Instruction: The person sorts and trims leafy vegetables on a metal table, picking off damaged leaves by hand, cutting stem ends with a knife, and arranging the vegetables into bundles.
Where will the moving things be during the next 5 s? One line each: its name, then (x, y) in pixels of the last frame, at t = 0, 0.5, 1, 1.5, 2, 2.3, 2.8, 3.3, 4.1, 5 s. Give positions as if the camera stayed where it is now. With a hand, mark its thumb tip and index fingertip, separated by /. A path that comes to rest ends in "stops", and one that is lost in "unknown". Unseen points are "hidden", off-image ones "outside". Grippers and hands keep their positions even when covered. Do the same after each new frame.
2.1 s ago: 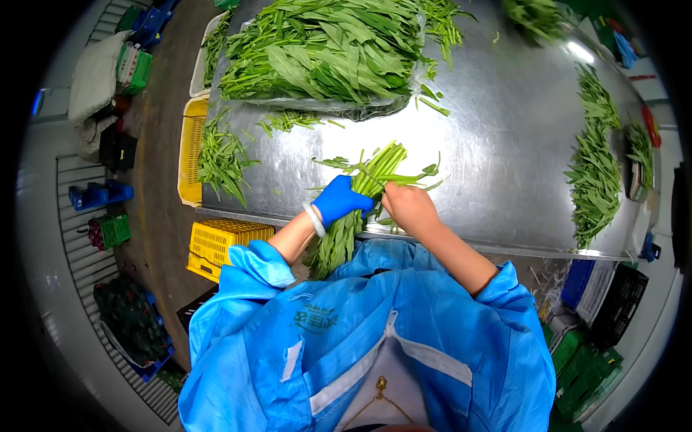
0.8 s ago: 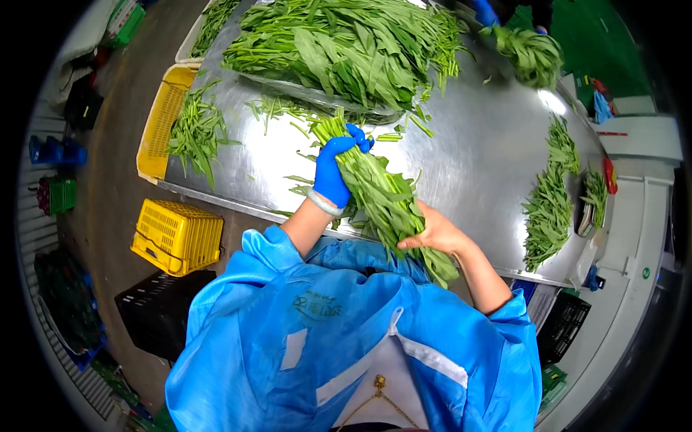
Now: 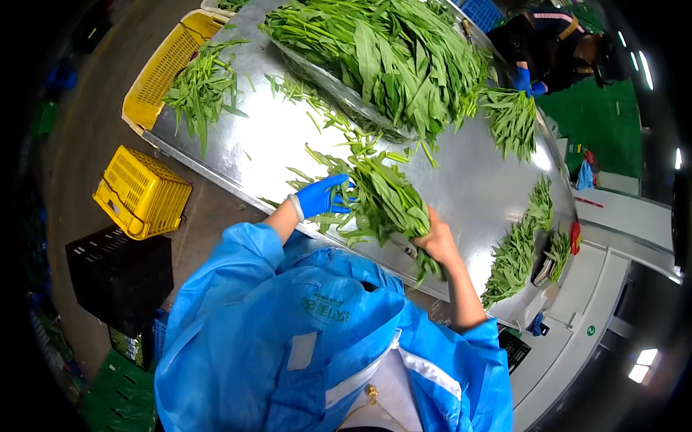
bunch of leafy green stalks: (391, 201) (404, 197) (401, 214) (396, 219) (399, 218) (400, 223) (382, 221) (381, 223) (376, 241) (380, 237)
left hand: (343, 178)/(353, 179) (360, 186)/(366, 184) (370, 179)/(375, 177) (341, 166)/(350, 156) (298, 115)/(303, 109) (364, 217)/(391, 211) (326, 181)/(346, 173) (341, 203)/(352, 194) (325, 120)/(336, 123) (347, 196)/(347, 199)
right hand: (417, 236)/(422, 202) (450, 251)/(449, 206) (459, 267)/(448, 223) (449, 279)/(446, 235) (454, 280)/(453, 236) (449, 270)/(436, 229) (445, 271)/(433, 232) (449, 273)/(437, 233) (445, 277)/(429, 251) (449, 272)/(436, 250)

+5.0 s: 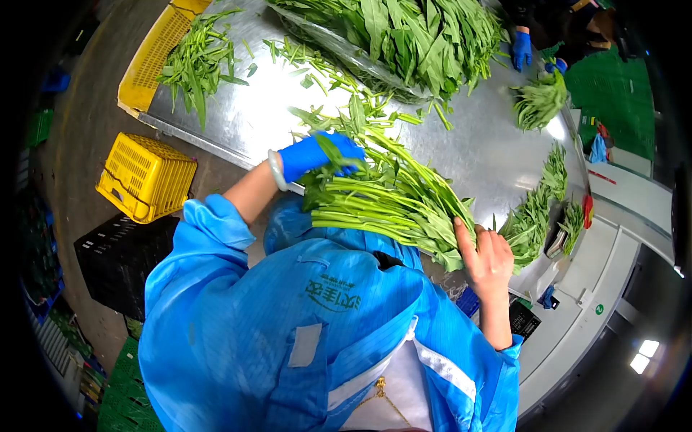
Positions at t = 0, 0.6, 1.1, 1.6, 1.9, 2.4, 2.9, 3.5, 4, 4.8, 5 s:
bunch of leafy green stalks: (396, 203) (393, 205) (409, 191) (411, 187) (409, 194) (405, 194) (417, 189) (416, 189) (419, 198) (427, 208) (439, 211)
left hand: (358, 158)/(358, 162) (377, 162)/(389, 139) (359, 167)/(384, 139) (321, 91)/(330, 84) (381, 172)/(374, 162) (359, 172)/(369, 163) (314, 103)/(316, 114) (351, 115)/(358, 109) (390, 187)/(402, 177) (347, 94)/(357, 81) (324, 106)/(319, 73)
right hand: (470, 242)/(458, 218) (465, 249)/(456, 217) (458, 256)/(461, 214) (445, 252)/(451, 217) (441, 247)/(447, 208) (438, 247)/(442, 210) (441, 243)/(447, 209) (447, 247)/(453, 212) (441, 248)/(445, 214) (444, 264)/(443, 230) (454, 265)/(454, 231)

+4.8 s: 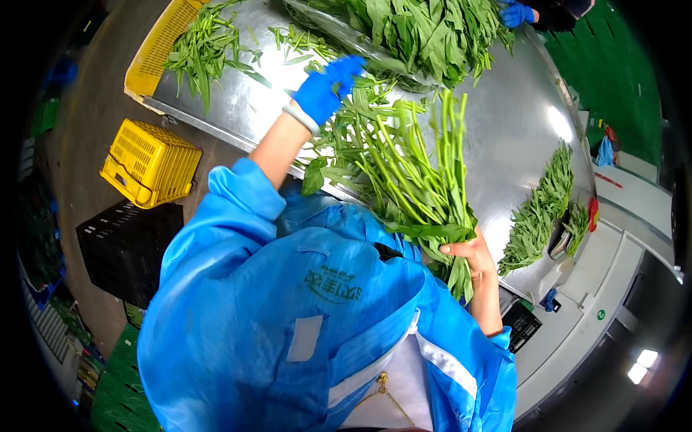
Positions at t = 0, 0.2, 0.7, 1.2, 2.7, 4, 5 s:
bunch of leafy green stalks: (427, 192) (439, 197) (436, 198) (441, 197) (359, 125) (417, 154) (431, 143)
left hand: (347, 75)/(358, 64) (325, 89)/(321, 57) (403, 142)/(404, 140) (364, 146)/(366, 136) (394, 168)/(401, 164) (403, 167)/(411, 182) (402, 164)/(411, 171)
right hand: (444, 251)/(444, 216) (454, 252)/(455, 219) (447, 253)/(449, 217) (447, 250)/(448, 216) (422, 215)/(427, 160) (408, 195)/(399, 194) (408, 201)/(409, 198)

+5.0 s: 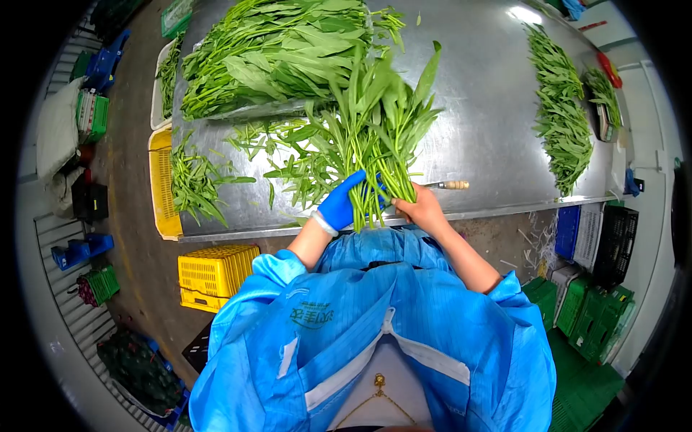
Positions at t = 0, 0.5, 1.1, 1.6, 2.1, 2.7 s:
bunch of leafy green stalks: (378, 140) (394, 162) (401, 137) (392, 138) (456, 99) (367, 170)
left hand: (365, 177)/(381, 175) (369, 185)/(376, 185) (381, 178)/(388, 164) (384, 170)/(384, 165) (333, 192)/(334, 180) (377, 196)/(386, 191)
right hand: (394, 202)/(396, 197) (425, 192)/(423, 194) (421, 173)/(425, 169) (413, 191)/(414, 180) (454, 140)/(458, 139) (379, 212)/(381, 211)

